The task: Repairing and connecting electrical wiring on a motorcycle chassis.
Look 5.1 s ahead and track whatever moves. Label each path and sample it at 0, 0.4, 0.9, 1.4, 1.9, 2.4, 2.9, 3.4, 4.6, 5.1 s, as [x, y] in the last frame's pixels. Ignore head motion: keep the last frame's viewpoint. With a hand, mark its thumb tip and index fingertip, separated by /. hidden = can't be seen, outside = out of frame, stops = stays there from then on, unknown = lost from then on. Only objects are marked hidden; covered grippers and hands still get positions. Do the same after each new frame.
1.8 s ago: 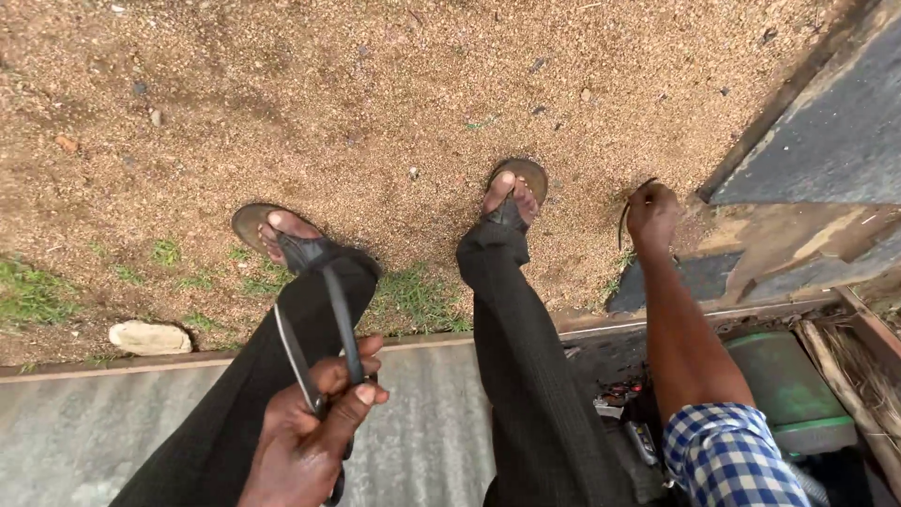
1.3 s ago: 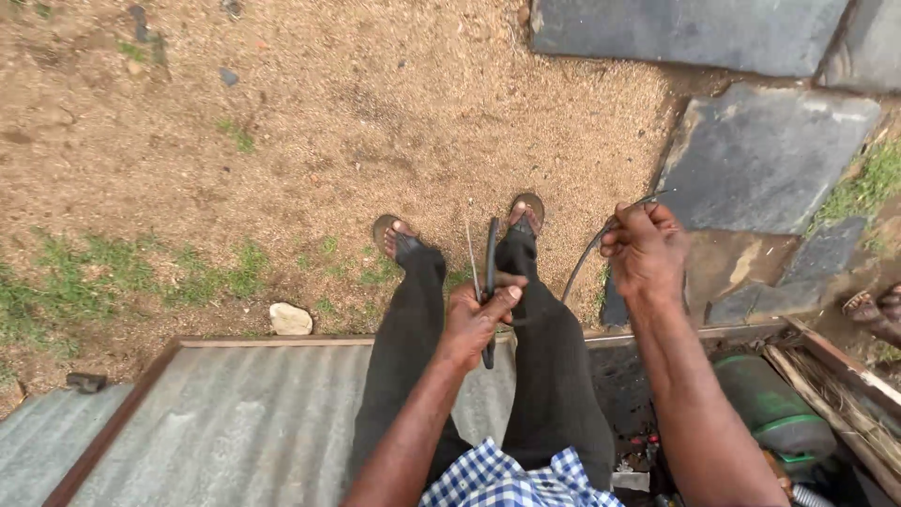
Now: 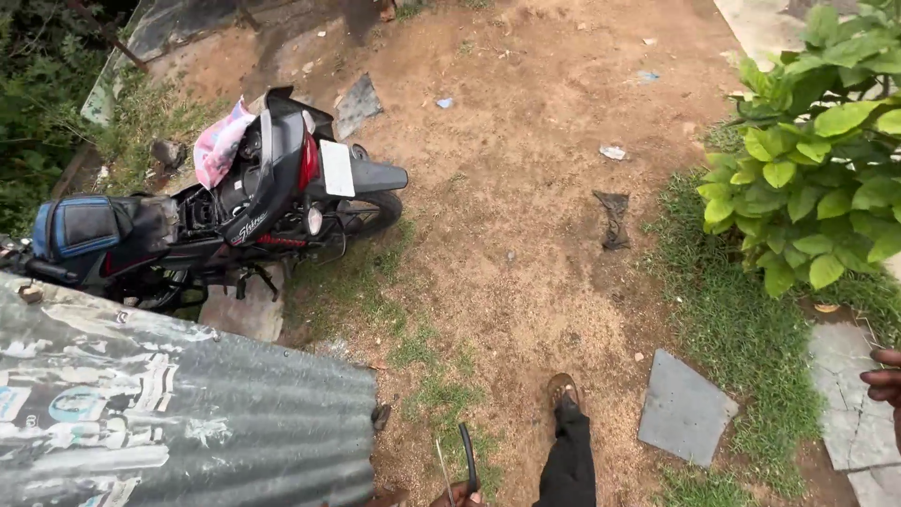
black-handled scissors: [448, 484] [610, 179] [558, 19] outside outside outside outside outside outside outside
thick black rubber sleeve tube: [470, 462] [639, 197] outside outside outside outside outside outside hidden hidden
left hand: [477, 476]/[477, 469] [606, 181]/[607, 189] [560, 15]/[556, 33] outside outside outside outside outside outside outside
right hand: [862, 340]/[851, 336] [645, 216]/[640, 213] outside outside outside outside outside outside unknown

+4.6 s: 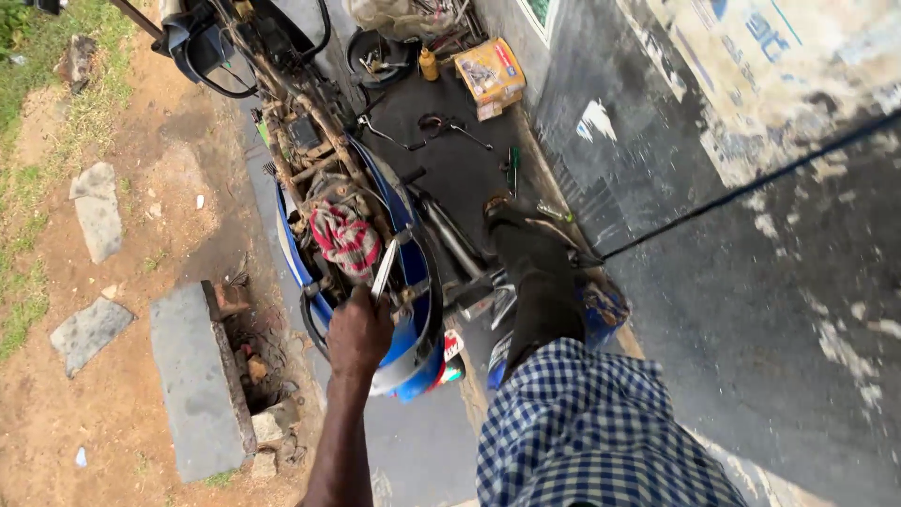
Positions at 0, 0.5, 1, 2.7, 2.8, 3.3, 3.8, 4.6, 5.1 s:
black-handled scissors: [380, 282] [401, 85] [318, 105] [341, 87] [342, 81] [400, 90] [413, 137] [377, 24] [377, 24]
thick black rubber sleeve tube: hidden hidden hidden hidden hidden [374, 61] [367, 55] [372, 47] [337, 24]
left hand: [383, 295]/[371, 300] [410, 130]/[408, 139] [344, 140]/[345, 152] [359, 92]/[355, 97] [354, 87]/[345, 92] [409, 100]/[417, 110] [424, 141]/[421, 152] [377, 62]/[367, 63] [343, 46]/[332, 41]

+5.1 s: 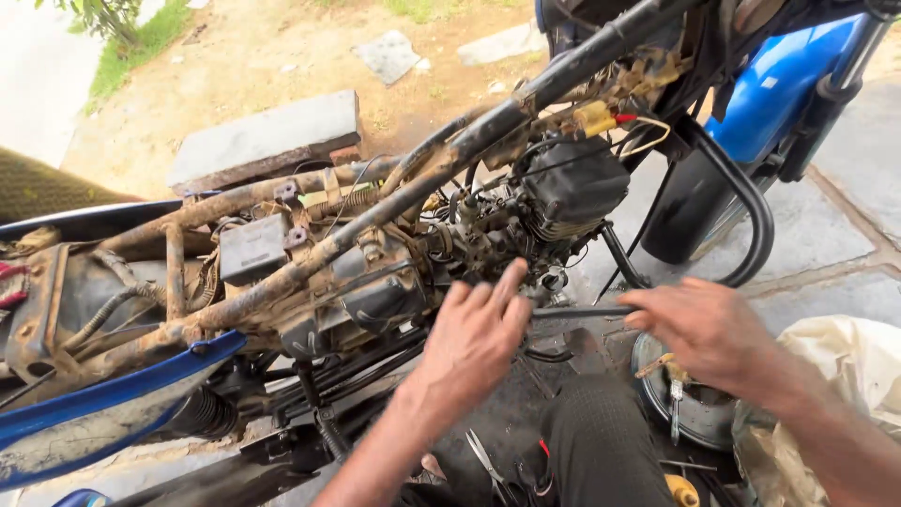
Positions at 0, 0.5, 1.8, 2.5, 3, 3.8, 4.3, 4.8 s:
thick black rubber sleeve tube: [584, 311] [616, 244] [623, 163] [654, 127] [626, 106] [619, 96] [584, 148] [588, 149]
left hand: [508, 325]/[517, 296] [580, 251]/[573, 231] [576, 170]/[559, 153] [690, 158]/[698, 155] [668, 143]/[664, 136] [637, 139]/[631, 117] [631, 161]/[620, 138] [574, 145]/[586, 147]
right hand: [639, 338]/[623, 304] [620, 271]/[621, 241] [601, 95]/[607, 105] [593, 92]/[597, 78] [598, 98]/[598, 76] [654, 161]/[654, 115] [635, 140]/[632, 124] [642, 141]/[637, 127]

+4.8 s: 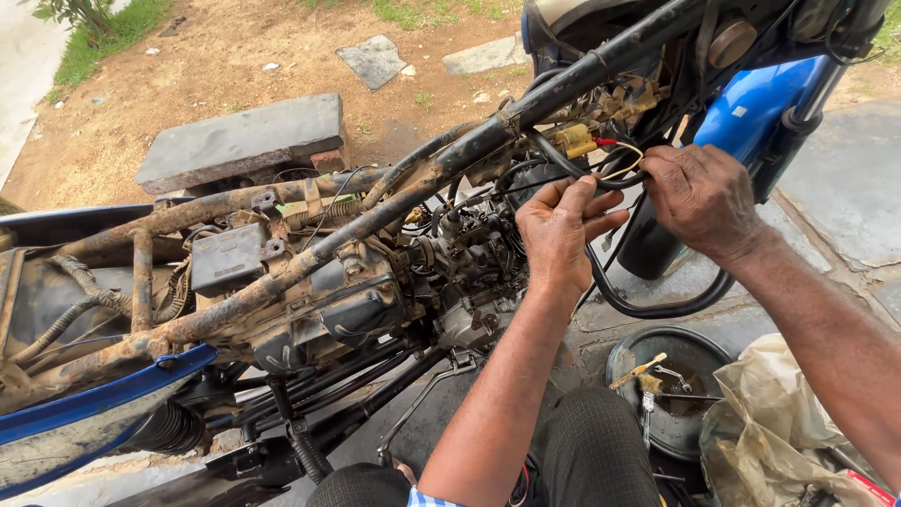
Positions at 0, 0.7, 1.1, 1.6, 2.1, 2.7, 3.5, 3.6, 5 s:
black-handled scissors: [448, 457] [448, 457] [448, 457] [448, 457] [481, 488] [495, 502] outside outside outside
thick black rubber sleeve tube: [598, 180] [597, 185] [604, 191] [588, 374] [491, 380] [416, 384] outside outside [471, 493]
left hand: [587, 177]/[596, 178] [595, 180]/[601, 184] [601, 206]/[597, 202] [559, 403]/[561, 358] [383, 406]/[382, 396] [407, 403]/[405, 397] [413, 414]/[419, 420] [454, 439]/[469, 443] outside
right hand: [651, 175]/[648, 162] [655, 162]/[655, 146] [670, 190]/[673, 179] [613, 368]/[602, 353] [486, 451]/[488, 442] outside outside outside outside

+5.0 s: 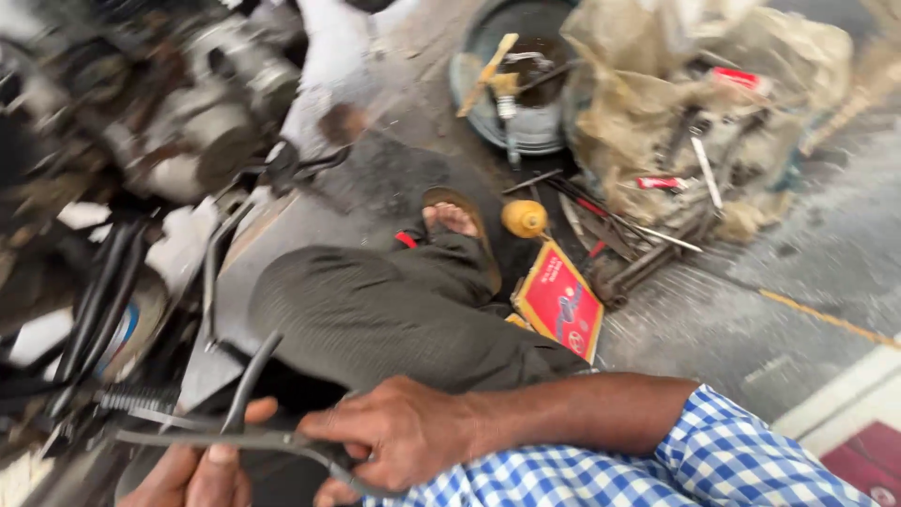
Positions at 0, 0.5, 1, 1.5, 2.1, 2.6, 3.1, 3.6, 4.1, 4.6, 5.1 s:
black-handled scissors: [282, 441] [535, 256] [635, 225] hidden hidden hidden hidden hidden hidden hidden hidden
thick black rubber sleeve tube: [246, 387] [562, 215] [317, 354] [322, 357] [375, 130] outside outside outside outside outside outside
left hand: [217, 444]/[243, 414] [553, 210]/[564, 189] [281, 325]/[294, 314] [153, 311]/[161, 280] outside outside outside unknown
right hand: outside/[304, 436] [480, 312]/[494, 258] [612, 229]/[635, 224] [355, 384]/[355, 357] [347, 192]/[347, 171] outside outside outside outside outside outside

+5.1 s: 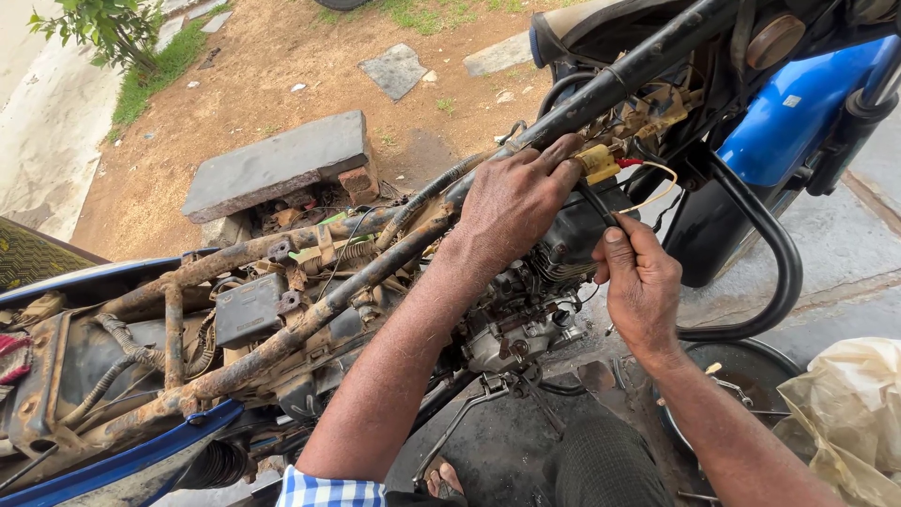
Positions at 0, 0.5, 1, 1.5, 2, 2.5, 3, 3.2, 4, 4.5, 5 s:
thick black rubber sleeve tube: [602, 211] [599, 195] [598, 197] [609, 237] [653, 334] [584, 410] [484, 417] [473, 446] outside [466, 468] [510, 463]
left hand: [555, 190]/[566, 171] [526, 197]/[562, 128] [560, 209]/[579, 172] [558, 230]/[554, 190] [634, 331]/[640, 303] [563, 425]/[552, 374] [477, 423]/[483, 412] [471, 459]/[474, 452] [472, 459]/[480, 459] [468, 450]/[479, 448] [504, 468]/[512, 472]
right hand: [610, 235]/[602, 222] [613, 214]/[611, 200] [590, 206]/[578, 205] [621, 273]/[620, 242] [680, 352]/[648, 341] [612, 417]/[604, 402] [707, 441]/[702, 433] [718, 469]/[713, 463] outside outside outside

